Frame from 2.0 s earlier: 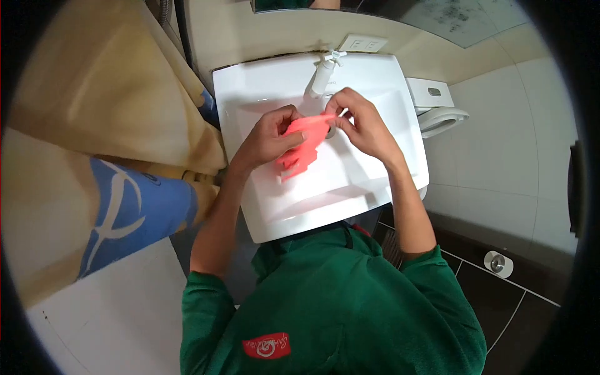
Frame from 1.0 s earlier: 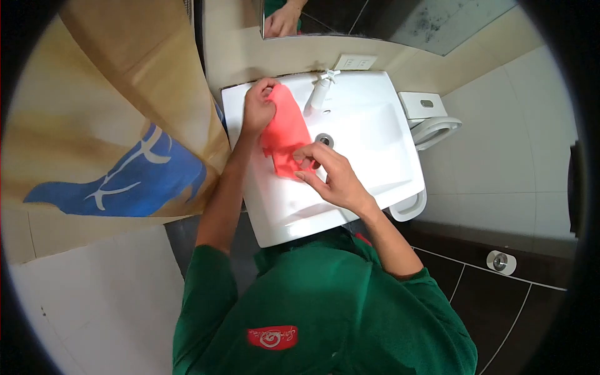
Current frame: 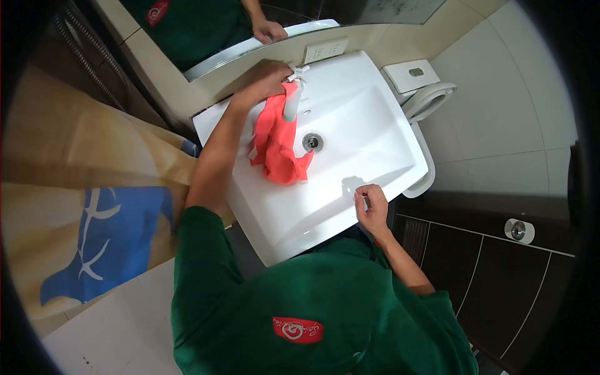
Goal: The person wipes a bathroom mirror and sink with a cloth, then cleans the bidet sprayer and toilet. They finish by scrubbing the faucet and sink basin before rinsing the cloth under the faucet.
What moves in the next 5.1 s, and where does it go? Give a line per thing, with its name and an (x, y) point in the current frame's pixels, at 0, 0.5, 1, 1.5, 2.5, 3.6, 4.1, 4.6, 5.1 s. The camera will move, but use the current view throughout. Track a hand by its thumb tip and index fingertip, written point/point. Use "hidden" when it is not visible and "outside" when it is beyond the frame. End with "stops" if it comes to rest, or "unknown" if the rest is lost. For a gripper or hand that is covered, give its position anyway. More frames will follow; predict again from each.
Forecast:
pink-red cleaning cloth: (277, 139) (281, 138) (280, 142) (281, 136) (311, 146) (296, 140) (297, 136) (299, 130) (315, 123)
left hand: (282, 83)/(288, 76) (288, 77)/(304, 69) (293, 80)/(306, 74) (286, 80)/(305, 73) (271, 90)/(274, 78) (288, 79)/(287, 78) (290, 79)/(287, 76) (291, 78)/(290, 78) (285, 80)/(282, 77)
right hand: (358, 195)/(360, 194) (361, 198)/(362, 197) (360, 197)/(361, 196) (360, 198)/(361, 196) (321, 102)/(323, 93) (297, 82)/(301, 73) (304, 81)/(301, 73) (301, 71)/(296, 70) (306, 77)/(299, 73)

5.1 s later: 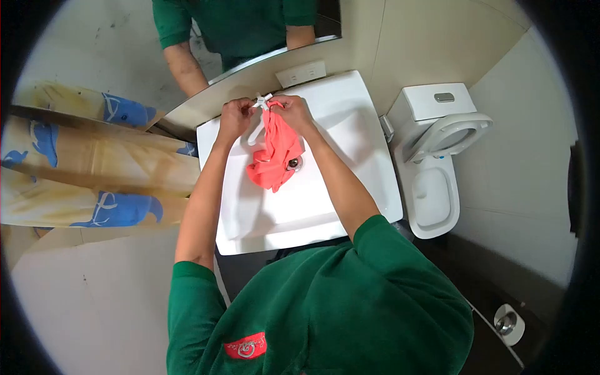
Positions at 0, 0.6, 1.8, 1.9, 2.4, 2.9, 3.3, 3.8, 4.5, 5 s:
pink-red cleaning cloth: (277, 150) (295, 135) (285, 159) (263, 158) (259, 158) (259, 151) (264, 153) (272, 166) (388, 69) (333, 68)
left hand: (253, 110)/(252, 106) (252, 108)/(250, 106) (268, 153)/(268, 145) (236, 140)/(237, 134) (259, 116)/(263, 103) (260, 109)/(263, 101) (259, 100)/(256, 98) (241, 154)/(239, 138) (240, 226)/(237, 218) (231, 243)/(231, 235)
right hand: (271, 107)/(268, 102) (297, 96)/(293, 95) (281, 140)/(276, 140) (274, 139)/(265, 136) (263, 103)/(266, 96) (262, 103)/(266, 98) (274, 105)/(276, 100) (282, 152)/(277, 144) (398, 65)/(403, 48) (308, 53)/(307, 51)

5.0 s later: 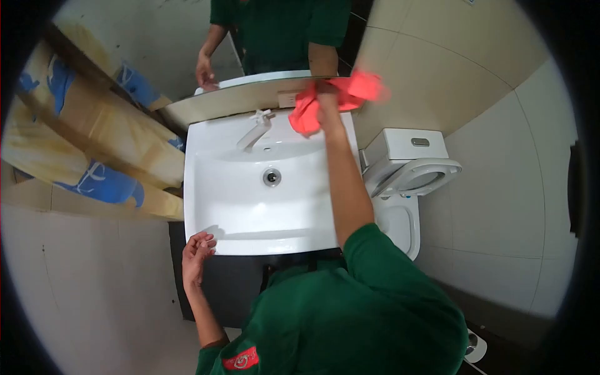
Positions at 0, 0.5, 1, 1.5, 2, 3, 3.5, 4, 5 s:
pink-red cleaning cloth: (330, 99) (267, 109) (222, 117) (192, 219) (221, 176) (302, 138) (361, 236) (325, 158) (375, 264)
left hand: (205, 241)/(206, 234) (186, 273)/(189, 267) (190, 316)/(192, 312) (193, 279)/(196, 274) (209, 264)/(212, 262) (294, 232)/(285, 234) (248, 299)/(243, 301) (251, 320)/(247, 320) (338, 182)/(342, 173)
right hand: (313, 81)/(312, 79) (229, 95)/(236, 95) (197, 124)/(211, 124) (207, 238)/(198, 226) (218, 201)/(211, 182) (289, 159)/(283, 136) (368, 240)/(367, 227) (329, 173)/(310, 159) (379, 272)/(371, 263)

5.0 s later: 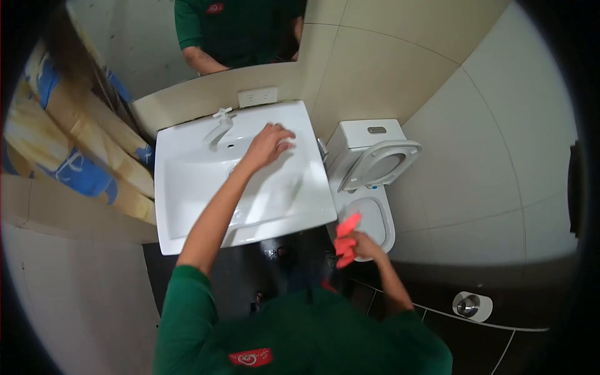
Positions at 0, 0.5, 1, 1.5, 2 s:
pink-red cleaning cloth: (346, 239) (360, 266) (349, 161) (281, 160) (260, 212)
left hand: (289, 146)/(291, 138) (293, 133)/(298, 128) (189, 168)/(189, 165) (231, 358)/(232, 361) (215, 355)/(219, 357)
right hand: (352, 247)/(341, 238) (366, 266)/(359, 258) (355, 168)/(347, 149) (256, 177)/(262, 158) (266, 219)/(259, 210)

